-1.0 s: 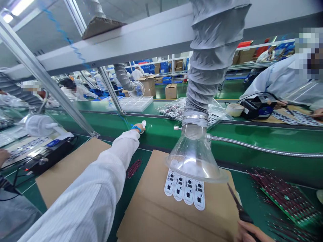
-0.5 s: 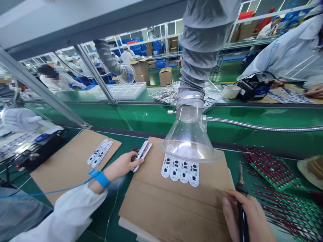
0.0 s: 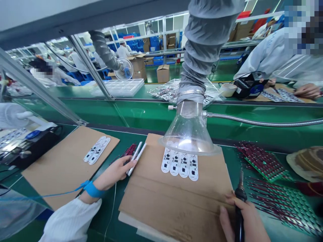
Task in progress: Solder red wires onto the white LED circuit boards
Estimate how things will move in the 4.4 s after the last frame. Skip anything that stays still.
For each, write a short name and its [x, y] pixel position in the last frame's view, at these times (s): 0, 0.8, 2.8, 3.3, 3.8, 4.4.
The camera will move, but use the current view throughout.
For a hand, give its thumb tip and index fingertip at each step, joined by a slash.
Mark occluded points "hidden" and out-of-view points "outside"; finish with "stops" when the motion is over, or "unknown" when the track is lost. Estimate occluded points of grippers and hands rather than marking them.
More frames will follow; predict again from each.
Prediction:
black soldering iron: [240, 205] [246, 169] [225, 192] [218, 194] [211, 194] [200, 187]
brown cardboard sheet: [174, 192] [179, 154] [172, 194] stops
panel of four white LED boards: [180, 163] hidden [153, 118] stops
pair of white LED boards: [137, 158] [144, 131] [175, 166] [175, 166] [188, 174] [188, 171]
white oval LED board: [100, 150] [100, 150] [100, 150] [100, 150] [100, 150] [173, 167]
white oval LED board: [94, 149] [94, 149] [94, 149] [115, 139] [166, 165] [166, 164]
left hand: [140, 159]/[137, 163] [151, 129]/[143, 137] [137, 148]/[136, 144] [113, 147]/[107, 151] [163, 169]/[159, 169] [166, 165]/[164, 158]
right hand: [222, 207]/[225, 200] [231, 160]/[233, 156] [211, 183]/[211, 180] [211, 187]/[203, 181] [196, 189]/[195, 180] [183, 187]/[188, 173]

